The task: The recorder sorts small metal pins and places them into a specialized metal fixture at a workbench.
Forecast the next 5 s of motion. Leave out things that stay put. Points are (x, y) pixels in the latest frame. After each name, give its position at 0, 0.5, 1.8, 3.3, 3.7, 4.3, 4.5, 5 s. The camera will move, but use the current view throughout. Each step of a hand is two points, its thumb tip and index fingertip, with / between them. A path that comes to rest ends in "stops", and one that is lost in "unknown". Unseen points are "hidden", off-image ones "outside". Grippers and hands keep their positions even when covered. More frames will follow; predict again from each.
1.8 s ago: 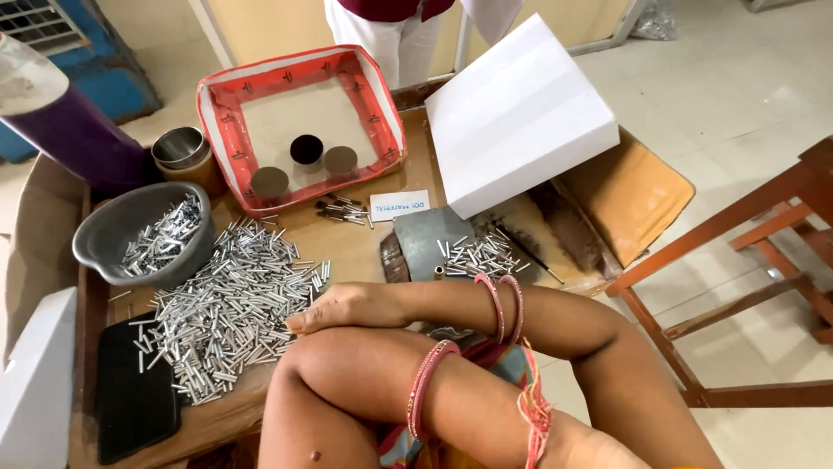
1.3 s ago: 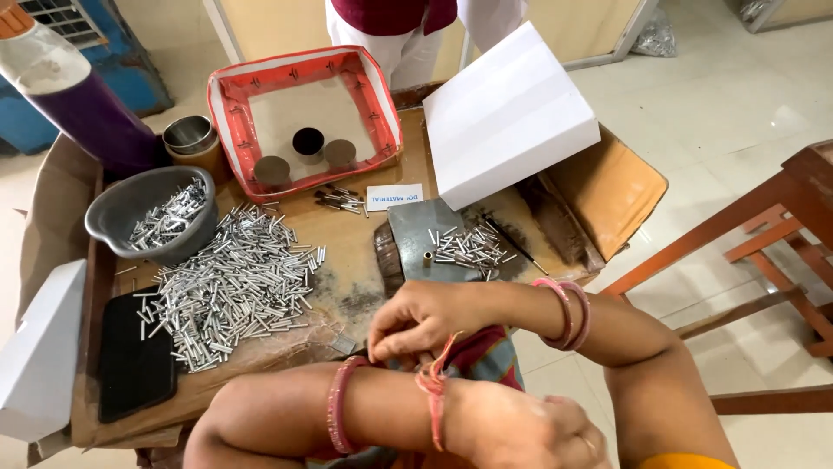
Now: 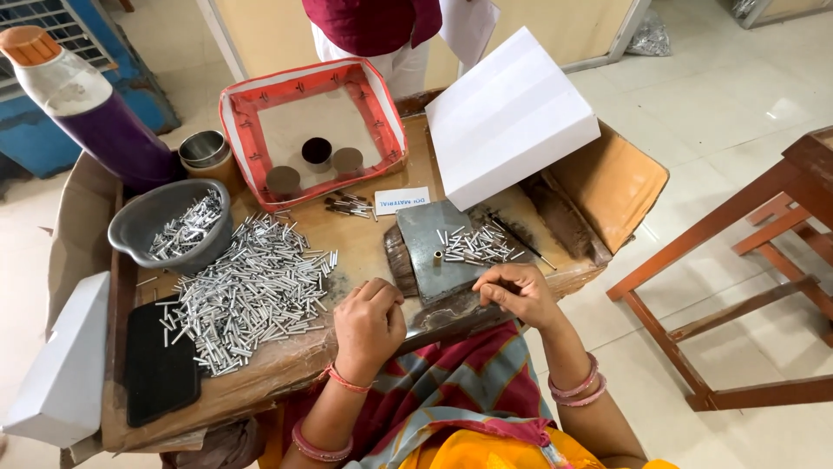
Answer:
left hand: (392, 303)/(397, 301) (394, 305)/(398, 303) (393, 305)/(396, 304) (383, 301)/(388, 298) (18, 137)/(30, 142) (374, 292)/(378, 280) (380, 296)/(384, 286) (384, 297)/(389, 290)
right hand: (485, 289)/(479, 288) (486, 286)/(480, 286) (484, 280)/(479, 281) (478, 284)/(472, 283) (476, 272)/(470, 273) (479, 273)/(476, 271) stops

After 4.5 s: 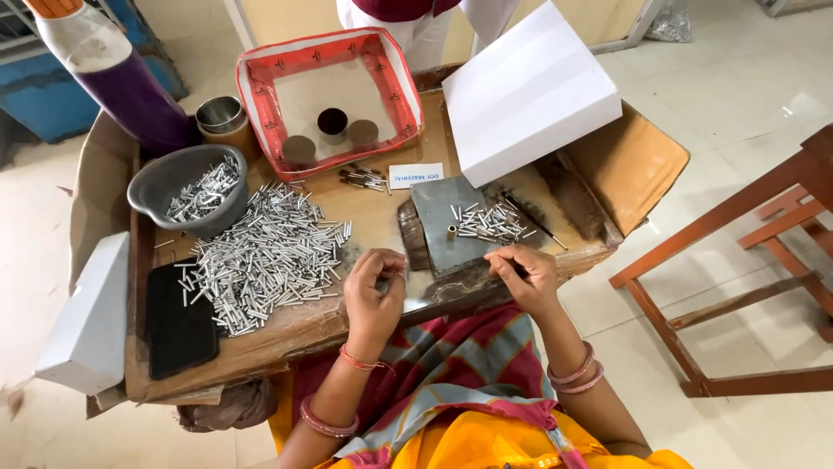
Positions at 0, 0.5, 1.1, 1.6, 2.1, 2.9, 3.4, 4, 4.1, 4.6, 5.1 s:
left hand: (394, 274)/(399, 265) (399, 275)/(404, 269) (397, 270)/(402, 264) (388, 279)/(396, 248) (405, 288)/(406, 274) (410, 291)/(406, 276) (418, 292)/(411, 274) (415, 283)/(409, 271) (422, 294)/(422, 286) (449, 308)/(444, 305) (448, 277)/(450, 259)
right hand: (494, 258)/(489, 256) (495, 256)/(491, 255) (500, 251)/(496, 250) (429, 295)/(423, 287) (425, 286)/(423, 275) (419, 283)/(418, 272) (454, 303)/(451, 295) (452, 317)/(452, 310) (452, 317)/(453, 309) (458, 322)/(453, 309) (479, 286)/(477, 283)

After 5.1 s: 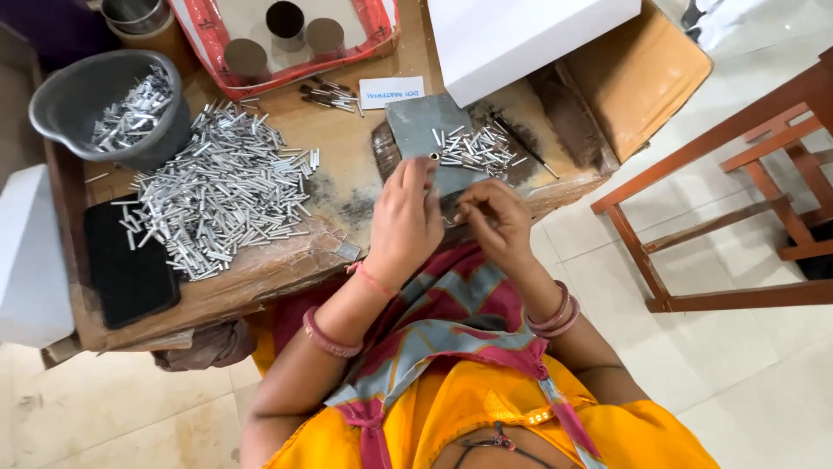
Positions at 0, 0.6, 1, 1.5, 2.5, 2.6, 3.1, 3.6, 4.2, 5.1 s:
left hand: (437, 195)/(441, 174) (426, 175)/(413, 163) (432, 181)/(415, 159) (430, 182)/(419, 166) (438, 185)/(424, 172) (430, 183)/(413, 160) (432, 184)/(426, 169) (446, 184)/(437, 155) (451, 197)/(457, 199) (432, 193)/(421, 156)
right hand: (472, 206)/(470, 201) (455, 192)/(453, 193) (457, 195)/(455, 195) (459, 184)/(458, 185) (458, 175)/(457, 174) (454, 160)/(453, 161) (441, 162)/(437, 155) (464, 160)/(464, 158) (471, 202)/(470, 192) (469, 163)/(465, 164)

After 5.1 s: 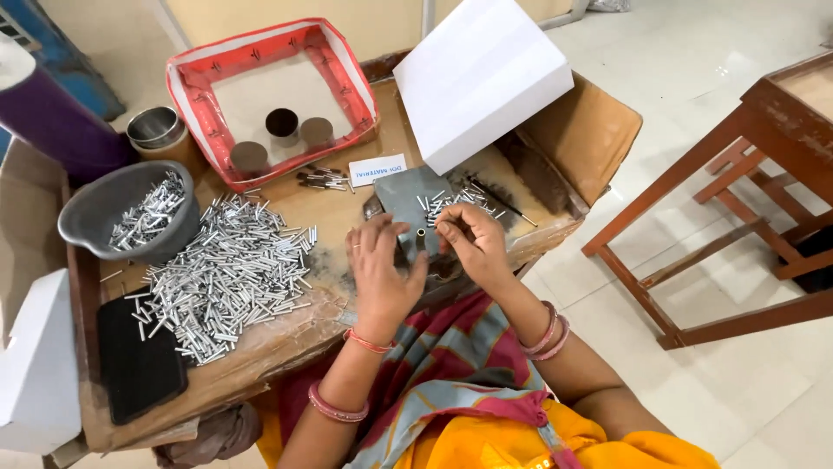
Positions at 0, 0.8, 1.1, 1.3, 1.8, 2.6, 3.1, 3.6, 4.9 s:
left hand: (414, 254)/(399, 223) (426, 244)/(419, 229) (414, 249)/(408, 234) (419, 248)/(412, 235) (420, 249)/(413, 233) (421, 254)/(414, 254) (376, 243)/(378, 235) (325, 217)/(320, 213) (325, 240)/(323, 236)
right hand: (443, 225)/(440, 226) (431, 242)/(423, 227) (426, 253)/(413, 225) (431, 247)/(414, 222) (419, 230)/(418, 216) (443, 244)/(440, 242) (438, 264)/(437, 260) stops

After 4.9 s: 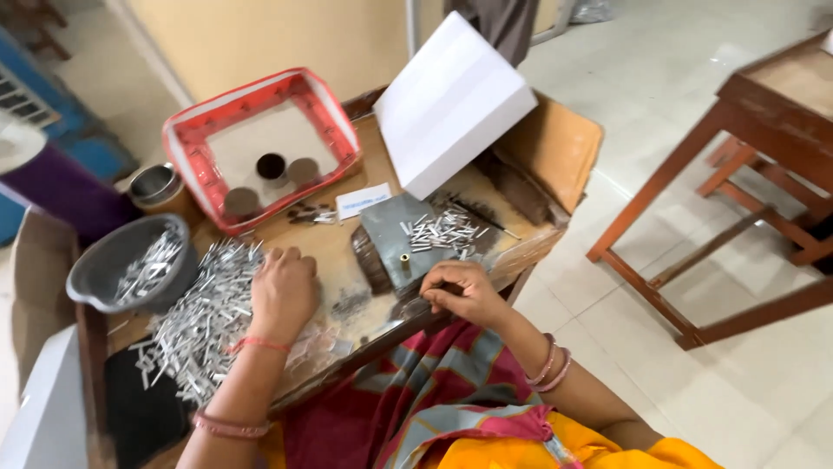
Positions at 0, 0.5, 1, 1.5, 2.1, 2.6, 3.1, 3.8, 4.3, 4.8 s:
small silver metal pin: hidden hidden hidden (394, 322) (410, 316) (423, 312) (421, 314) (427, 314) stops
left hand: (317, 280)/(315, 277) (318, 285)/(315, 282) (380, 297)/(381, 291) (410, 300)/(406, 291) (410, 322)/(414, 310) (419, 319)/(407, 318) (421, 324)/(411, 321) (413, 320)/(410, 319) (419, 321)/(414, 318) (422, 318)/(416, 319)
right hand: (430, 289)/(430, 289) (432, 295)/(431, 295) (427, 301)/(427, 302) (429, 290)/(421, 291) (429, 316)/(421, 309) (439, 310)/(435, 307) (441, 306)/(437, 304) (436, 321)/(429, 302) (439, 316)/(439, 310) (438, 318)/(439, 310)

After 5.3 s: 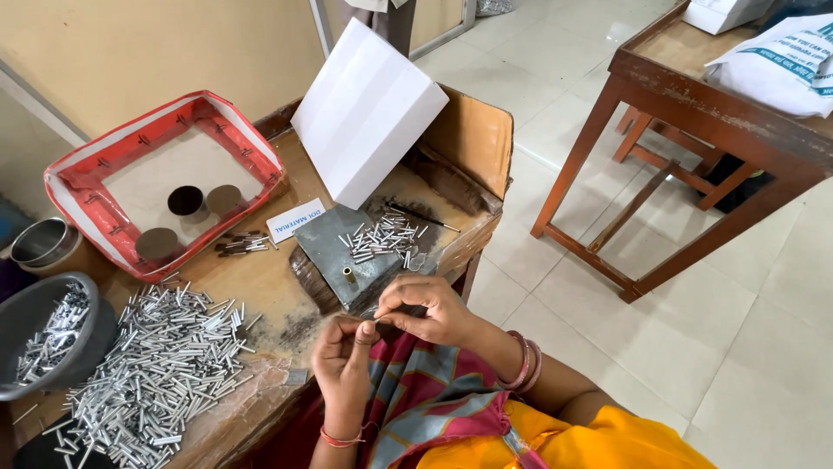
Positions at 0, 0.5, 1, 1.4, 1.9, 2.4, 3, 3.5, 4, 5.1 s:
left hand: (367, 324)/(369, 330) (370, 325)/(364, 329) (346, 320)/(347, 330) (331, 323)/(292, 294) (299, 306)/(301, 289) (284, 311)/(280, 293) (318, 318)/(312, 311) (319, 320)/(309, 311) (292, 325)/(287, 312) (361, 337)/(359, 340)
right hand: (383, 321)/(380, 313) (381, 324)/(376, 318) (364, 319)/(352, 305) (354, 262)/(347, 246) (335, 286)/(322, 278) (327, 314)/(320, 305) (323, 314)/(319, 301) (356, 330)/(355, 318) (362, 346)/(354, 335) (365, 343)/(357, 328)

